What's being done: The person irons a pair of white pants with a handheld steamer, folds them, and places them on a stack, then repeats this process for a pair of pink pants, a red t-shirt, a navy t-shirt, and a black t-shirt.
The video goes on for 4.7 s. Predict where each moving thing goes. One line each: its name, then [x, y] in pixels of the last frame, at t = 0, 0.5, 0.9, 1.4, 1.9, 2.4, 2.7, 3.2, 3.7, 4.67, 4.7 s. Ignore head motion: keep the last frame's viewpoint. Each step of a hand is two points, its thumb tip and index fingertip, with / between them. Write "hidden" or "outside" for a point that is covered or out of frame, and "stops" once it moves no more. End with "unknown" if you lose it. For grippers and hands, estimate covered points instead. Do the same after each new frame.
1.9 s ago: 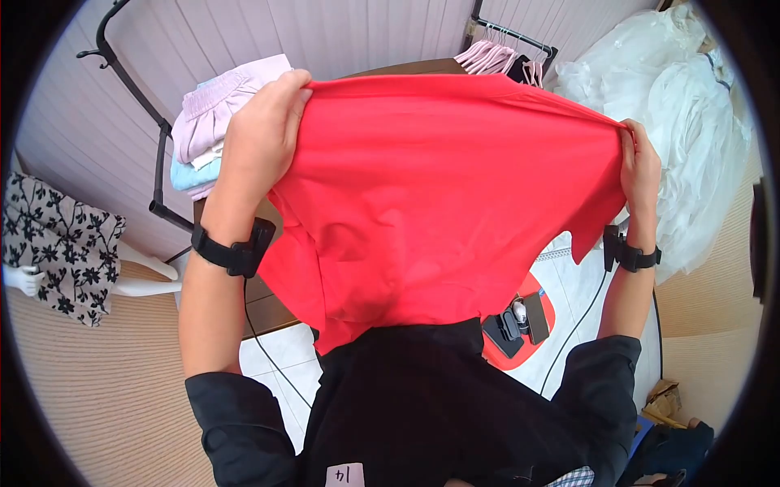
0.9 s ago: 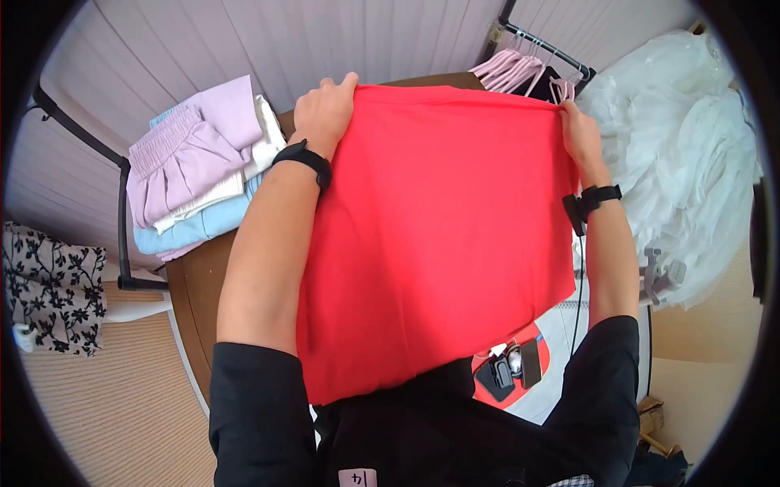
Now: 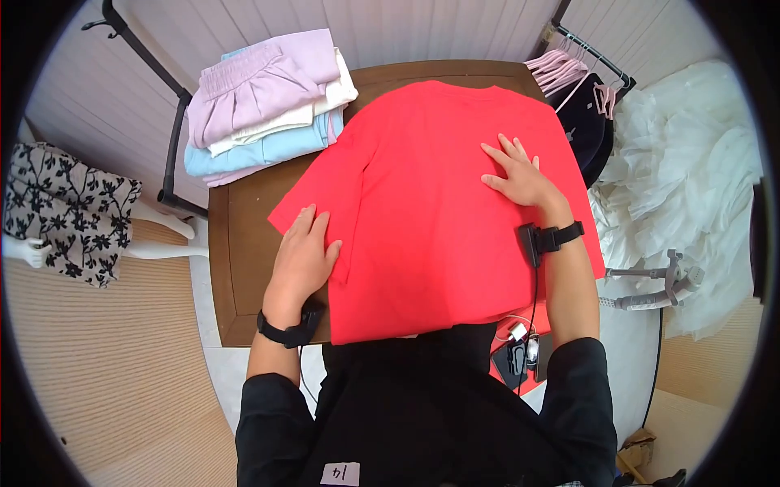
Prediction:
red t-shirt: [445, 213] [435, 215] [446, 211] [472, 213] stops
left hand: [337, 245]/[323, 212] [270, 198]/[242, 180] [300, 172]/[296, 164] [402, 255]/[395, 230] [319, 170]/[306, 163] [302, 152]/[285, 148] [291, 180]/[282, 166] [387, 126]/[373, 110] [335, 114]/[330, 116] [274, 162]/[269, 153] [278, 163]/[272, 154]
right hand: [485, 182]/[486, 148] [483, 171]/[484, 147] [462, 173]/[464, 146] [478, 161]/[472, 145] [534, 194]/[544, 170] [519, 209]/[533, 174] [553, 228]/[563, 203] [552, 248]/[570, 223] unknown

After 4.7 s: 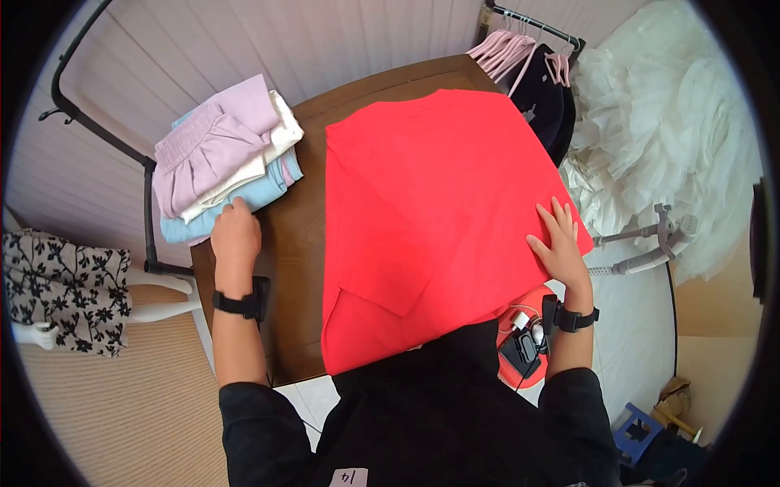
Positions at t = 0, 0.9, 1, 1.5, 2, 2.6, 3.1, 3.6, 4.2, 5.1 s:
red t-shirt: [439, 219] [424, 230] [417, 227] [388, 249] [408, 236] [416, 228] [408, 230] [415, 230] [403, 238] [406, 206]
left hand: [244, 215]/[237, 208] [277, 277]/[277, 280] [278, 303]/[277, 305] [295, 342]/[269, 323] [321, 327]/[296, 292] [346, 341]/[314, 310] [327, 336]/[315, 305] [298, 212]/[294, 201] [277, 217]/[269, 216] [260, 38]/[249, 36]

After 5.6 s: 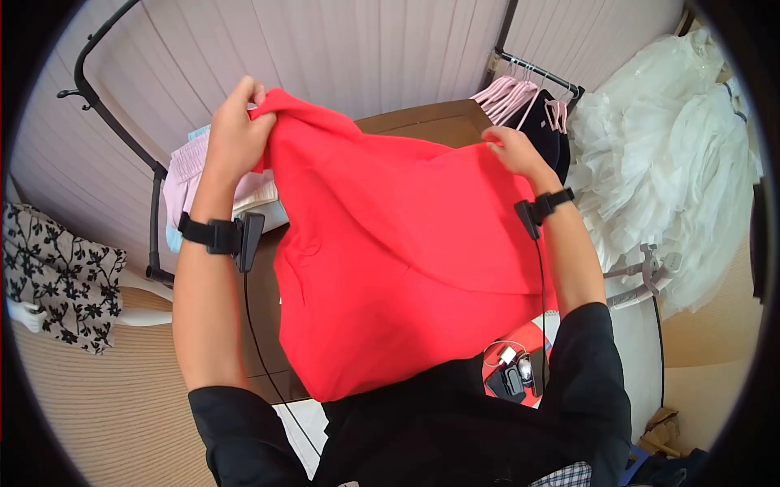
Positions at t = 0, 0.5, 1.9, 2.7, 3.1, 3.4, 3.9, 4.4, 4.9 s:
red t-shirt: [400, 250] [377, 245] [396, 237] [416, 280] [399, 290] [391, 290] [383, 296] [380, 296] [369, 306]
left hand: [267, 105]/[256, 99] [224, 115]/[214, 109] [227, 140]/[221, 132] [342, 322]/[355, 296] [262, 256]/[254, 239] [256, 265]/[254, 260] [258, 274]/[256, 285] [232, 254]/[230, 249] [276, 359]/[244, 315]
right hand: [490, 146]/[488, 137] [427, 159]/[426, 154] [545, 87]/[546, 83] [555, 191]/[552, 184] [512, 225]/[500, 198] [465, 285]/[447, 260] [461, 276]/[448, 255] [464, 276]/[450, 247] [467, 315]/[448, 290]

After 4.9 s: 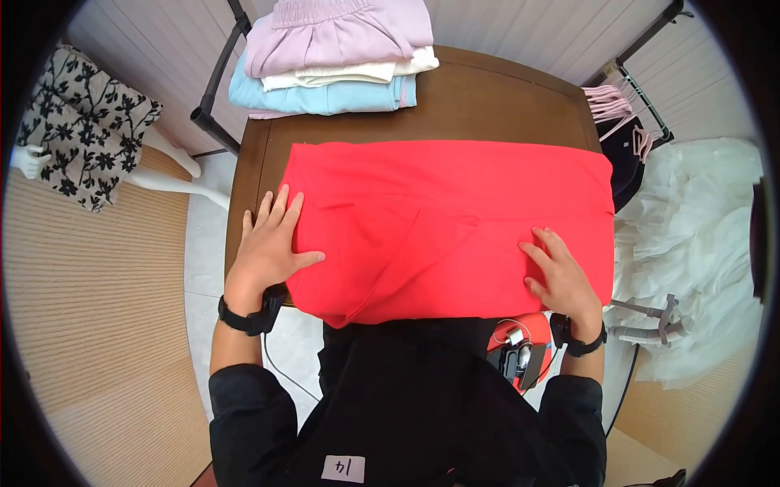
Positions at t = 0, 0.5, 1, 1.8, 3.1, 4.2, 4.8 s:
red t-shirt: [451, 229] [447, 229] [442, 223] [452, 231] [448, 223] [507, 216] [493, 209]
left hand: [315, 255]/[296, 193] [302, 162]/[302, 147] [279, 136]/[276, 134] [321, 219]/[338, 193] [286, 131]/[283, 131] [305, 144]/[301, 130] [301, 109]/[303, 98]
right hand: [533, 278]/[527, 245] [557, 166]/[553, 145] [552, 148]/[553, 142] [437, 247]/[419, 218] [556, 207]/[539, 169] [651, 148]/[650, 140] [640, 122]/[637, 116]

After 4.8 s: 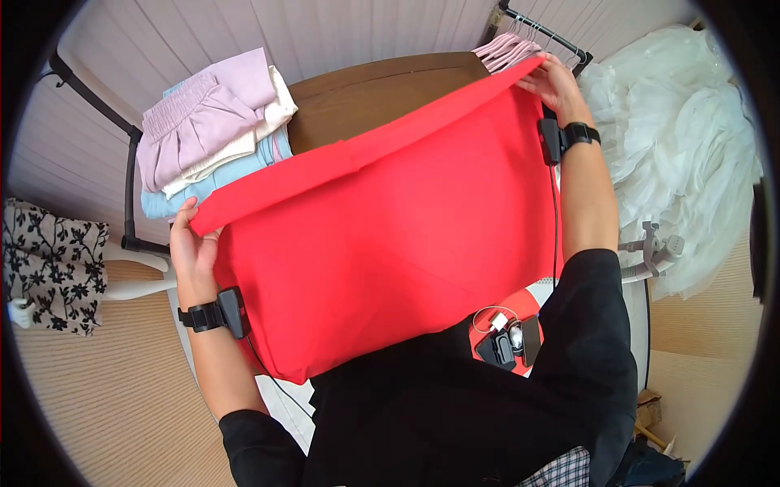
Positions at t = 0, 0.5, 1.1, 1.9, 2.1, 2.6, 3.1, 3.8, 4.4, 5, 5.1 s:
red t-shirt: [392, 229] [388, 232] [389, 253] [347, 264] [339, 262] [341, 263] [355, 258] [351, 263] [348, 263] [347, 268] [340, 270]
left hand: [194, 209]/[194, 197] [198, 222]/[195, 213] [226, 280]/[225, 273] [209, 241]/[210, 236] [198, 240]/[200, 234] [242, 265]/[228, 251] [231, 227]/[224, 208] [244, 276]/[226, 245] [250, 301]/[243, 268] [249, 292]/[237, 260] [249, 301]/[236, 269]
right hand: [537, 59]/[532, 53] [552, 78]/[549, 76] [575, 164]/[575, 163] [468, 209]/[452, 177] [453, 205]/[432, 172] [354, 206]/[344, 179] [337, 187]/[331, 173] [332, 202]/[328, 178] [344, 242]/[324, 200] [369, 249]/[340, 205] [385, 251]/[359, 205]

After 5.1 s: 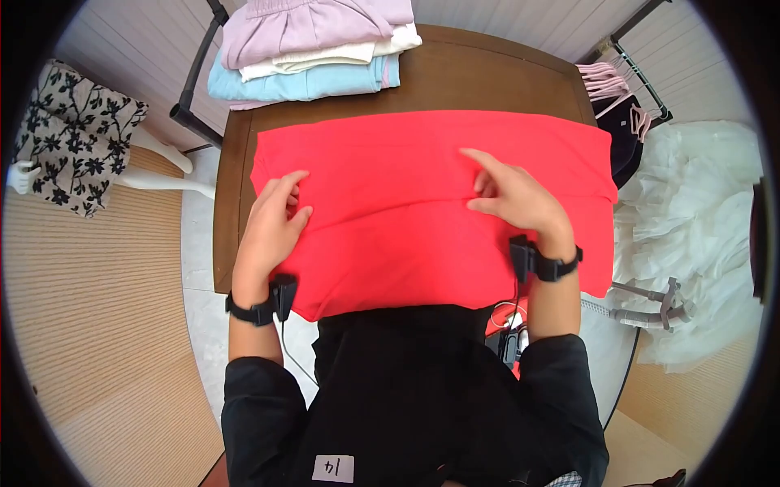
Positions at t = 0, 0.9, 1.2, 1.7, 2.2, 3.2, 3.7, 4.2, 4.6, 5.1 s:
red t-shirt: [427, 211] [436, 200] [442, 203] [474, 199] [487, 196] [466, 184] [457, 179] [451, 173] [444, 174] [434, 174]
left hand: [307, 213]/[306, 174] [331, 238]/[320, 198] [382, 214]/[369, 178] [309, 250]/[300, 235] [295, 260]/[284, 250] [276, 176]/[270, 165] [278, 214]/[281, 206] stops
right hand: [476, 208]/[464, 155] [533, 214]/[546, 178] [503, 252]/[512, 217] [522, 265]/[523, 243] [596, 284]/[611, 265] [618, 181]/[624, 173] [611, 172]/[617, 164] [598, 153]/[602, 143] [598, 119]/[601, 113] [591, 110]/[597, 104]

